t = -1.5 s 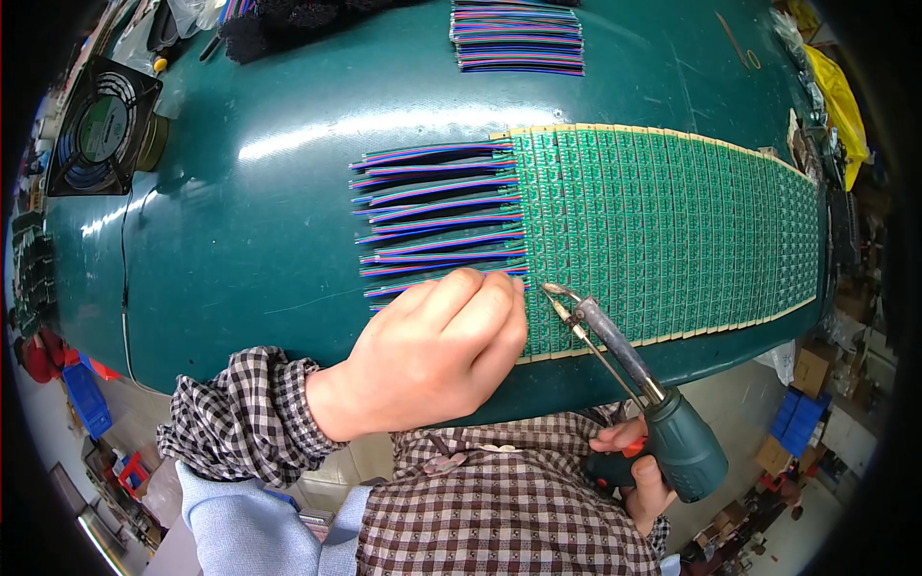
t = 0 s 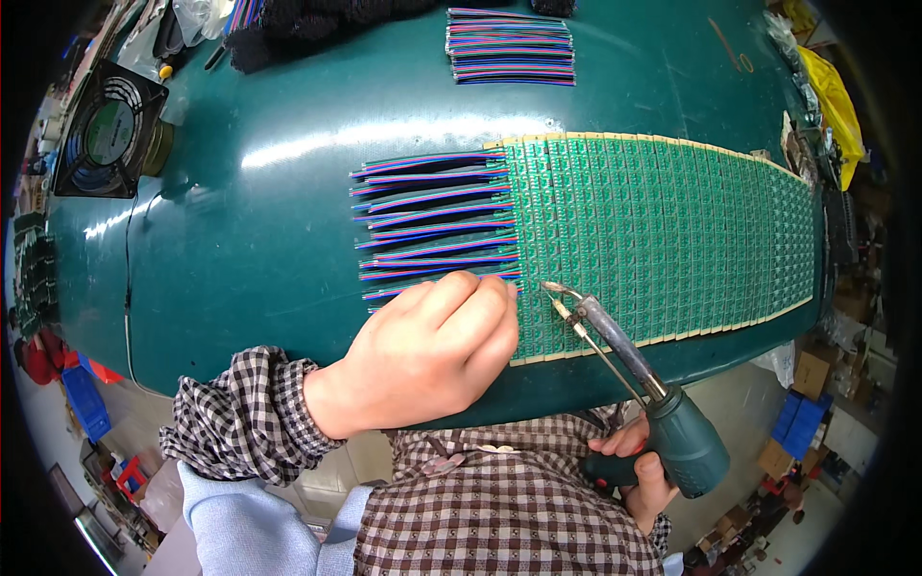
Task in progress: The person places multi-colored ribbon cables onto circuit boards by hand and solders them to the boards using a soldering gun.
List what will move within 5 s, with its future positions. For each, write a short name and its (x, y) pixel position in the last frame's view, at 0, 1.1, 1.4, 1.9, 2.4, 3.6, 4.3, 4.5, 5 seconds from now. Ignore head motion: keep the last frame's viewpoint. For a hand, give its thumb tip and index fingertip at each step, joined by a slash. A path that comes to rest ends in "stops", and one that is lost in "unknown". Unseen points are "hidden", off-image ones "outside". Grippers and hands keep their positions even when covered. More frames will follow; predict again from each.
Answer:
green soldering gun: (668, 415) (749, 352) (744, 353) (740, 347) (738, 351) (684, 423) (666, 424) (665, 422) (661, 419)
multi-colored ribbon cable: hidden hidden hidden hidden (486, 57) (434, 298) stops
left hand: (479, 335)/(509, 294) (533, 85)/(527, 72) (529, 87)/(525, 72) (527, 65)/(526, 55) (540, 74)/(535, 52) (487, 345)/(515, 309) (483, 342)/(515, 307) stops
right hand: (647, 457)/(632, 416) (746, 382)/(714, 342) (740, 383)/(706, 343) (741, 377)/(716, 346) (739, 392)/(707, 351) (659, 469)/(651, 417) (638, 466)/(630, 429) (636, 464)/(631, 428) (633, 461)/(624, 435)

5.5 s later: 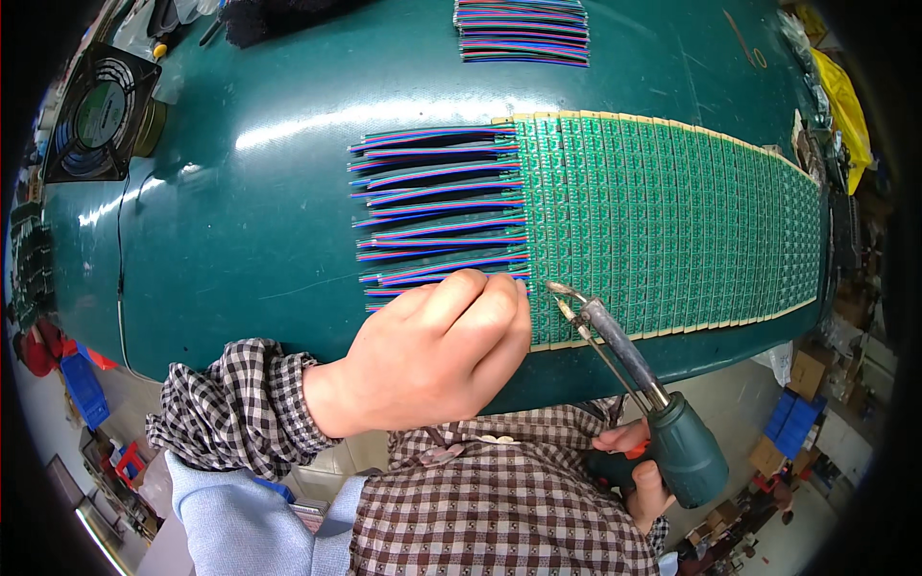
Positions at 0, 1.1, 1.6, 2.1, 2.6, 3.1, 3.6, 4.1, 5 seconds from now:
right hand: (643, 466)/(637, 411) (636, 461)/(624, 432) (642, 466)/(624, 433) (640, 466)/(631, 419) (639, 465)/(621, 438) (638, 466)/(622, 439) (639, 468)/(640, 409) (636, 467)/(623, 434) (649, 463)/(641, 410)

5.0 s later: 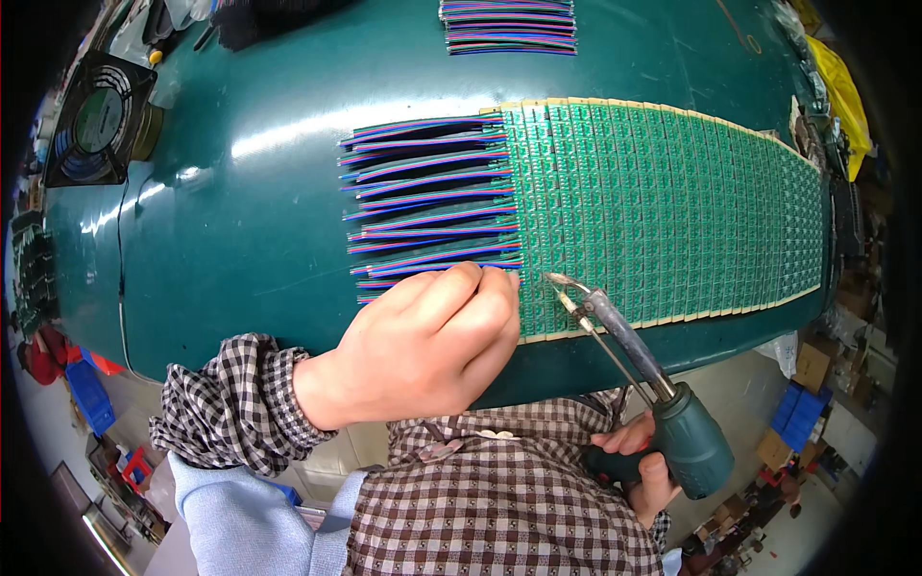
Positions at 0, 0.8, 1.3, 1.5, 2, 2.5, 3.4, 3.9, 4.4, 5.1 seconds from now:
green soldering gun: (677, 410) (742, 353) (742, 351) (741, 357) (732, 364) (695, 414) (665, 417) (674, 418) (670, 421) (663, 420)
multi-colored ribbon cable: (422, 274) (439, 288) stops
multi-colored ribbon cable: hidden hidden hidden (537, 54) (516, 301) (422, 297) stops
left hand: (477, 318)/(507, 285) (515, 52)/(511, 40) (524, 58)/(521, 42) (521, 56)/(523, 41) (488, 349)/(530, 304) (483, 344)/(511, 304) stops
right hand: (652, 458)/(644, 404) (739, 390)/(711, 351) (741, 384)/(712, 345) (737, 394)/(708, 354) (724, 410)/(694, 359) (671, 464)/(650, 414) (639, 463)/(626, 436) (641, 467)/(628, 432) (643, 468)/(630, 427) (638, 464)/(624, 433)

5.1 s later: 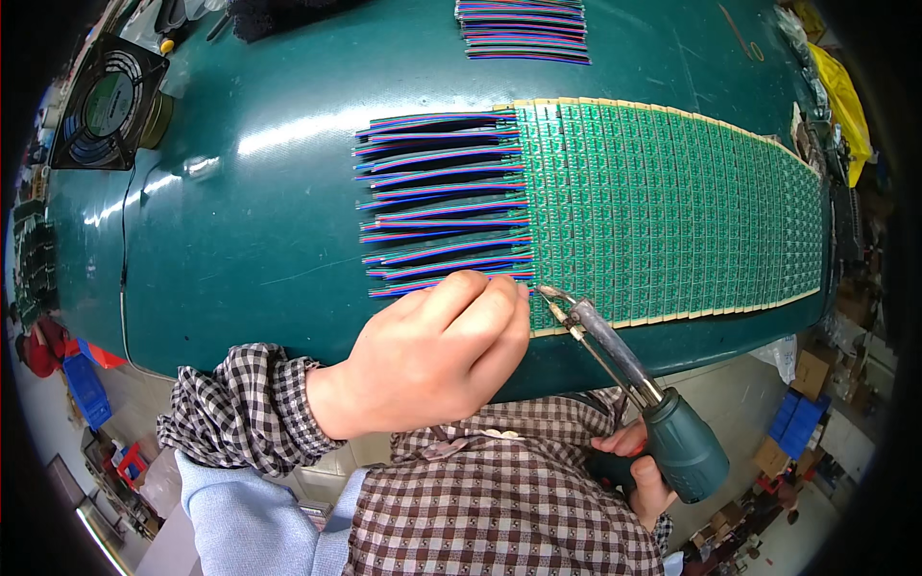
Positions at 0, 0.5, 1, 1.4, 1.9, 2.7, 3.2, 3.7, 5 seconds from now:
multi-colored ribbon cable: (428, 285) (428, 284) (423, 285) (426, 285) (425, 286) (395, 288) (396, 288) (397, 288) hidden
left hand: (491, 331)/(522, 295) (491, 332)/(522, 294) (490, 331)/(524, 291) (491, 332)/(521, 292) (488, 333)/(519, 295) (485, 333)/(518, 293) (488, 331)/(519, 295) (487, 334)/(520, 294) (497, 310)/(511, 300)

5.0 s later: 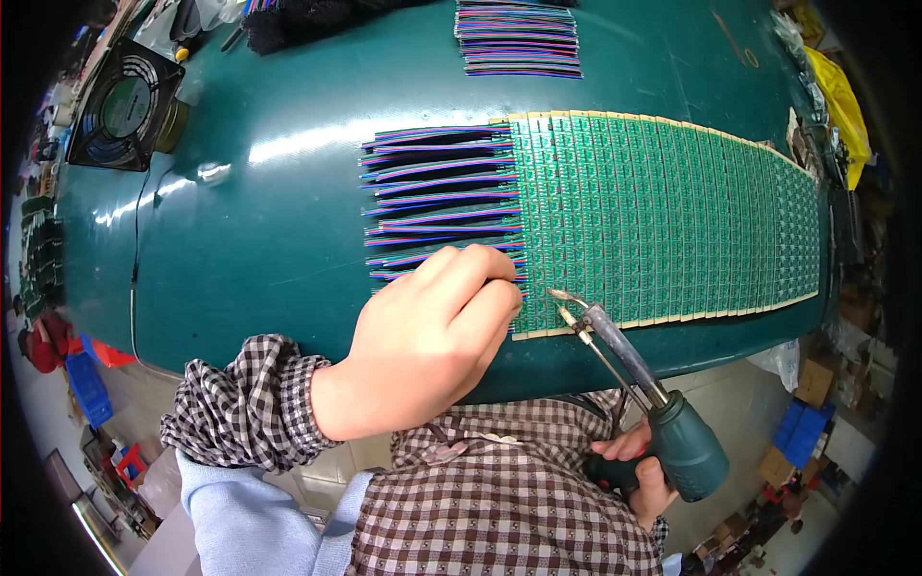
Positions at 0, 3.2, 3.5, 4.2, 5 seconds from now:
right hand: (646, 463)/(627, 434) (638, 463)/(625, 432) (639, 465)/(629, 429) (652, 465)/(643, 428) (666, 457)/(656, 399)

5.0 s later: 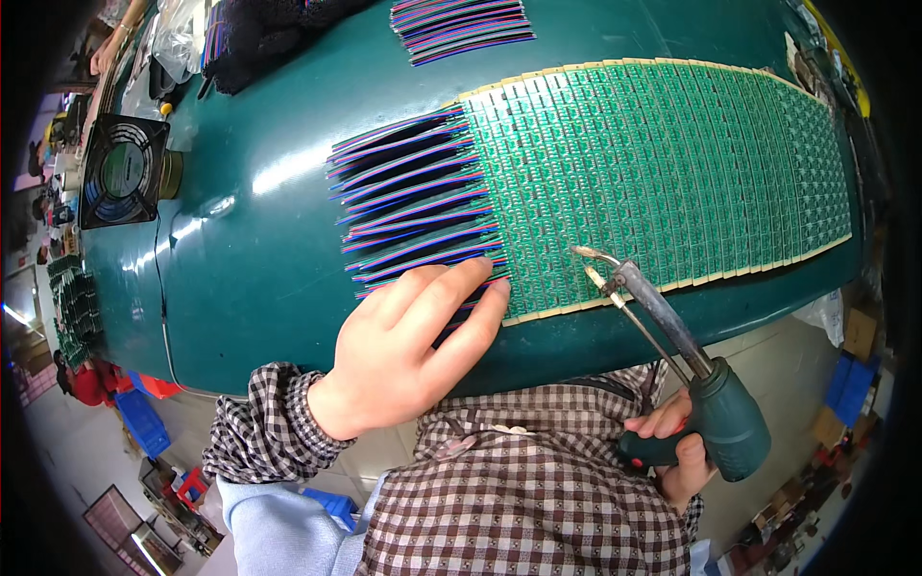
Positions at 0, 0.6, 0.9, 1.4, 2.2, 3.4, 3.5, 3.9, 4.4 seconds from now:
green soldering gun: (713, 389) (711, 389) (713, 383) (711, 381) (726, 356) (762, 303) (763, 299) (751, 341) (735, 374)
multi-colored ribbon cable: hidden hidden hidden hidden hidden (476, 28) (441, 30) (475, 293) (388, 314)
left hand: (470, 312)/(496, 287) (469, 313)/(501, 280) (467, 307)/(484, 269) (466, 314)/(501, 289) (431, 301)/(463, 288) (468, 32)/(461, 22) (447, 38)/(444, 24) (478, 330)/(500, 299) (479, 339)/(503, 298)
right hand: (689, 442)/(680, 374) (686, 443)/(678, 376) (692, 440)/(680, 373) (690, 438)/(681, 367) (713, 414)/(676, 395) (763, 347)/(726, 306) (766, 353)/(728, 310) (745, 403)/(707, 345) (716, 438)/(696, 375)

